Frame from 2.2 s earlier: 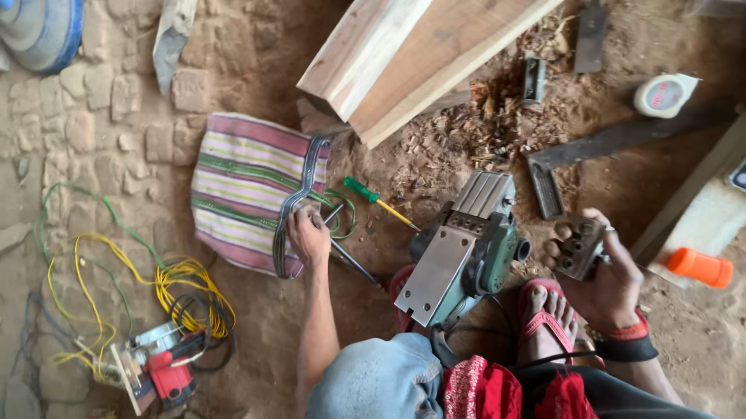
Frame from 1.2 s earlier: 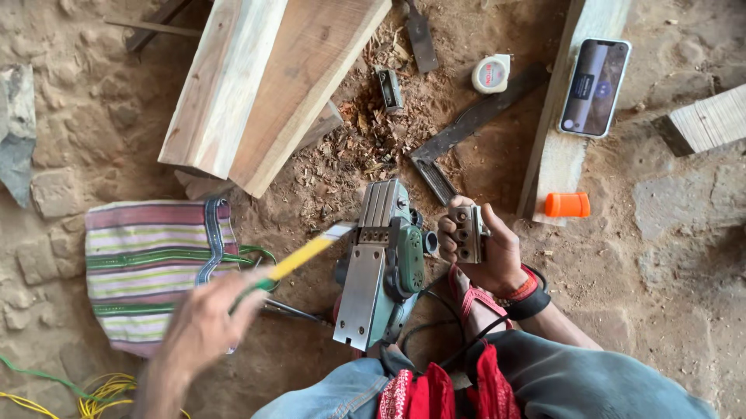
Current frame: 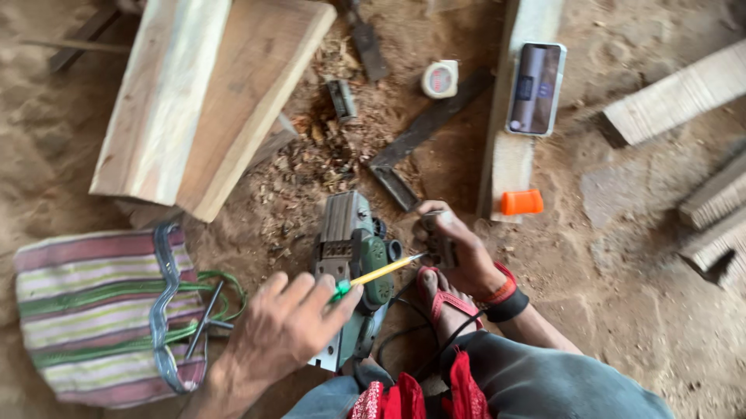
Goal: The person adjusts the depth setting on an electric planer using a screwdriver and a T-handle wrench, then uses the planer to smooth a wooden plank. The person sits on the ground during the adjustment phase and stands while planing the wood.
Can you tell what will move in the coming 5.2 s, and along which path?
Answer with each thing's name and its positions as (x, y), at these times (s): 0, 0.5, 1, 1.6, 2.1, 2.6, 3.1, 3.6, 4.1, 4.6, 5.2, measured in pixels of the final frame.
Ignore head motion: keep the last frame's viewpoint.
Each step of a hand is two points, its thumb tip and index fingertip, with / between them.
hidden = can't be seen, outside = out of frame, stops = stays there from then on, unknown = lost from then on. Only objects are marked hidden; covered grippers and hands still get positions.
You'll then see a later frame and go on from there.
green-handled screwdriver with yellow shaft: (356, 282) (347, 302) (333, 310) (303, 263) (293, 240) (283, 223) (276, 250) (284, 182) (304, 73) (286, 44) (337, 95)
metal planer blade assembly with three holes: (437, 239) (427, 246) (410, 235) (403, 196) (401, 179) (397, 175) (381, 174) (382, 155) (392, 147) (381, 135) (384, 120)
left hand: (336, 304)/(352, 287) (325, 336)/(339, 307) (309, 315)/(332, 318) (264, 288)/(281, 256) (248, 261)/(265, 227) (240, 247)/(257, 217) (240, 276)/(235, 231) (223, 185)/(208, 169) (238, 37)/outside outside (373, 140)/outside
right hand: (445, 216)/(424, 212) (422, 226)/(406, 223) (406, 222)/(390, 210) (421, 161)/(385, 157) (425, 136)/(381, 141) (411, 133)/(375, 144) (390, 138)/(355, 153) (408, 96)/(352, 120) (413, 90)/(365, 107) (403, 77)/(356, 96) (423, 44)/(355, 62)

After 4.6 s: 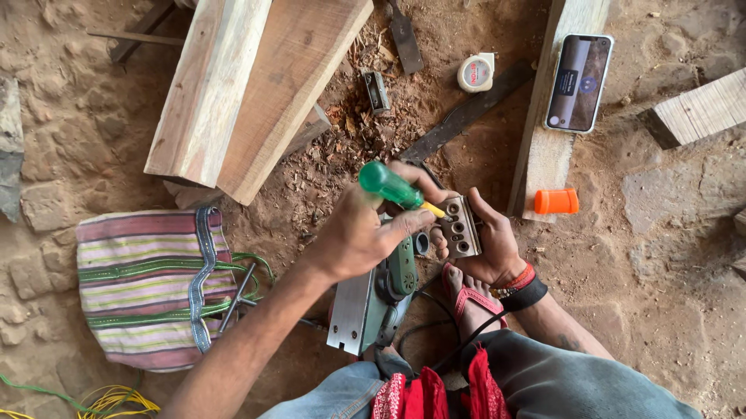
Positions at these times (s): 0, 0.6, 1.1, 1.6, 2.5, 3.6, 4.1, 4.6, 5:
green-handled screwdriver with yellow shaft: (417, 201) (435, 206) (426, 202) (421, 196) (427, 207) (322, 20) (392, 109) outside outside
metal planer blade assembly with three holes: (459, 227) (464, 220) (455, 210) (448, 196) (457, 184) (436, 133) (453, 134) (447, 118) (442, 104)
left hand: (440, 209)/(434, 193) (464, 253)/(452, 177) (451, 245)/(463, 156) (451, 225)/(453, 138) (460, 230)/(486, 149) outside (419, 116)/(419, 81) outside outside
right hand: (477, 186)/(443, 199) (496, 173)/(444, 176) (490, 134)/(427, 154) (470, 128)/(422, 150) (486, 109)/(445, 157) (437, 117)/(423, 93) (460, 109)/(442, 109) (450, 93)/(442, 81) (447, 81)/(438, 66)

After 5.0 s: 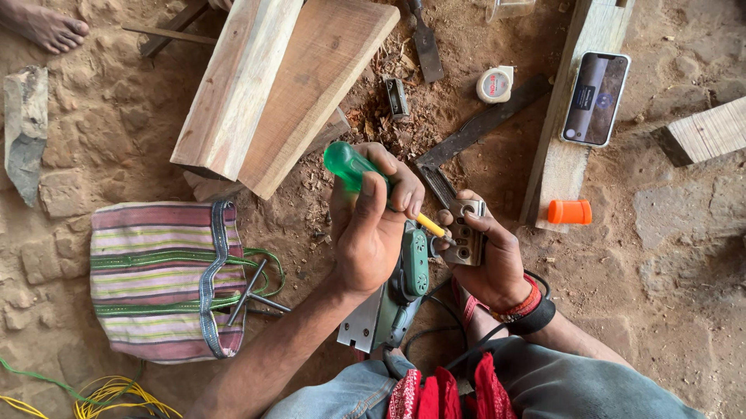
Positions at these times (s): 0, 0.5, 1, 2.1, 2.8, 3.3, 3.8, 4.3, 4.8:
green-handled screwdriver with yellow shaft: (396, 203) (398, 197) (404, 195) (439, 185) (432, 193) (422, 242) (426, 269) (439, 262) (448, 257)
metal planer blade assembly with three holes: (466, 232) (465, 230) (469, 224) (469, 211) (472, 207) (509, 212) (523, 223) (528, 211) (537, 217)
left hand: (367, 179)/(390, 173) (375, 174)/(396, 166) (382, 184)/(398, 173) (458, 185)/(457, 145) (374, 120)/(397, 172) (388, 254)/(403, 236) (414, 286)/(423, 265) (426, 274)/(436, 253) (432, 273)/(442, 250)
right hand: (472, 216)/(463, 197) (467, 216)/(460, 194) (472, 207)/(465, 188) (489, 178)/(459, 181) (499, 170)/(473, 168) (532, 197)/(510, 184) (538, 219)/(515, 201) (555, 201)/(528, 185) (575, 199)/(542, 183)

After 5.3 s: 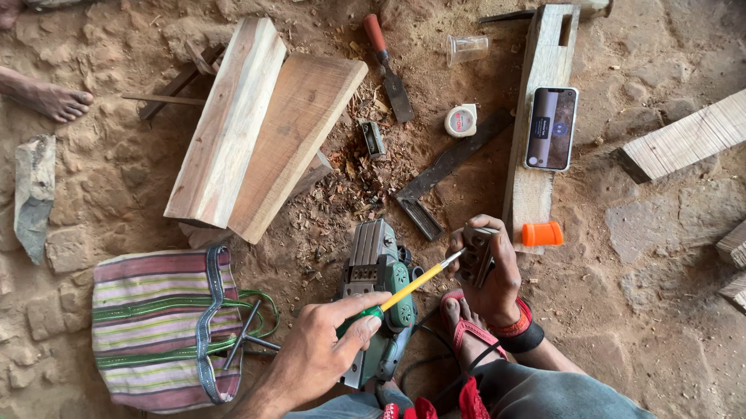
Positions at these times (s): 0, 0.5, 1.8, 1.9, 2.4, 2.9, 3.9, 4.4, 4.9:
green-handled screwdriver with yellow shaft: (389, 303) (392, 294) (383, 276) (385, 282) (386, 286) (388, 291) (389, 302) (367, 294) (288, 249)
metal planer blade assembly with three holes: (477, 256) (470, 256) (476, 244) (480, 244) (477, 247) (472, 251) (464, 249) (451, 256) (435, 239)
left hand: (374, 322)/(386, 296) (372, 328)/(385, 294) (359, 282)/(360, 267) (362, 286)/(373, 286) (372, 292)/(384, 284) (383, 305)/(387, 285) (387, 319)/(392, 314) (353, 307)/(354, 305) (288, 264)/(272, 240)
right hand: (503, 236)/(477, 224) (487, 236)/(463, 224) (488, 233)/(468, 221) (492, 235)/(472, 220) (492, 237)/(471, 221) (487, 242)/(466, 226) (477, 245)/(455, 230) (457, 242)/(442, 225) (448, 214)/(431, 206)

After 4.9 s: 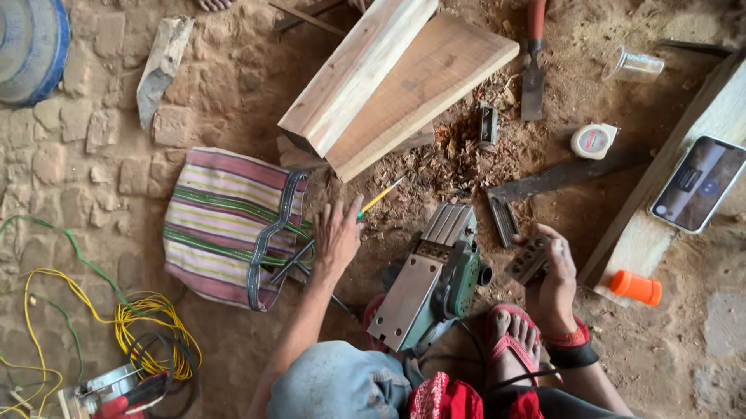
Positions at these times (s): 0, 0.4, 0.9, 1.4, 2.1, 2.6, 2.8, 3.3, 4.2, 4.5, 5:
green electric planer: (428, 279) (428, 279) (426, 284) (434, 289) (445, 298) (464, 310) (473, 308) (480, 316) stops
metal planer blade assembly with three holes: (530, 258) (460, 246) (411, 260) (430, 263) (420, 259) (426, 268) (423, 257) (484, 277) (476, 273) (476, 293) (487, 288)
ribbed rectangular blade-setting gauge: hidden hidden hidden hidden (412, 262) (422, 265) (419, 254) (486, 266) (560, 261) (546, 269) (538, 274)
left hand: (366, 222)/(362, 194) (462, 287)/(468, 209) (419, 270)/(405, 244) (443, 279)/(418, 246) (409, 271)/(423, 247) (402, 272)/(422, 262) (400, 262)/(422, 250) (467, 309)/(493, 259) (477, 309)/(474, 244) (495, 318)/(465, 256) (500, 304)/(474, 273)
right hand: (559, 239)/(539, 223) (483, 224)/(468, 207) (447, 279)/(474, 232) (461, 286)/(482, 236) (483, 295)/(496, 243) (509, 308)/(509, 260) (520, 291)/(526, 254) (516, 221)/(472, 238) (587, 245)/(562, 248) (542, 266)/(560, 255) (508, 312)/(508, 293)

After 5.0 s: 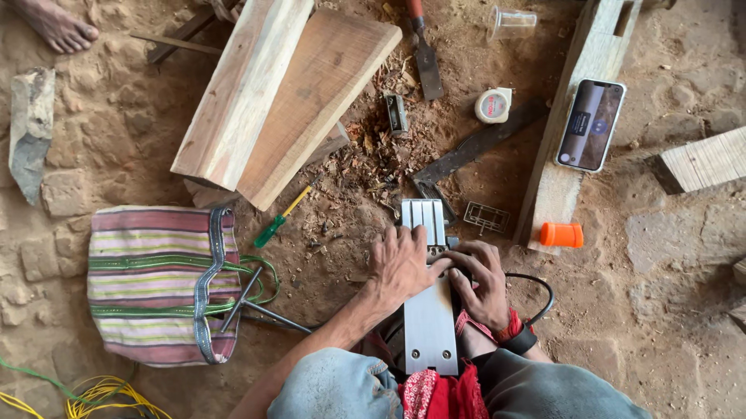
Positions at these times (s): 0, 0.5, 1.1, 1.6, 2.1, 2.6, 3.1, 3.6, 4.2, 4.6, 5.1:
green electric planer: (429, 289) (429, 290) (426, 289) (426, 292) (417, 294) (418, 298) (422, 303) (424, 303) (424, 297) stops
metal planer blade assembly with three holes: (431, 253) (424, 257) (422, 258) (420, 261) (418, 263) (416, 266) (420, 270) stops
left hand: (447, 264)/(415, 241) (405, 266)/(407, 258) (407, 270)/(406, 260) (407, 271)/(406, 262) (315, 236)/(313, 224) (318, 236)/(316, 230) (404, 269)/(403, 262) (408, 276)/(409, 270) (413, 279)/(408, 265) stops
right hand: (454, 271)/(450, 252) (450, 274)/(441, 253) (447, 280)/(439, 257) (448, 283)/(438, 260) (447, 284)/(436, 260) (442, 291)/(440, 265) (437, 268)/(449, 239) (436, 269)/(445, 245) stops

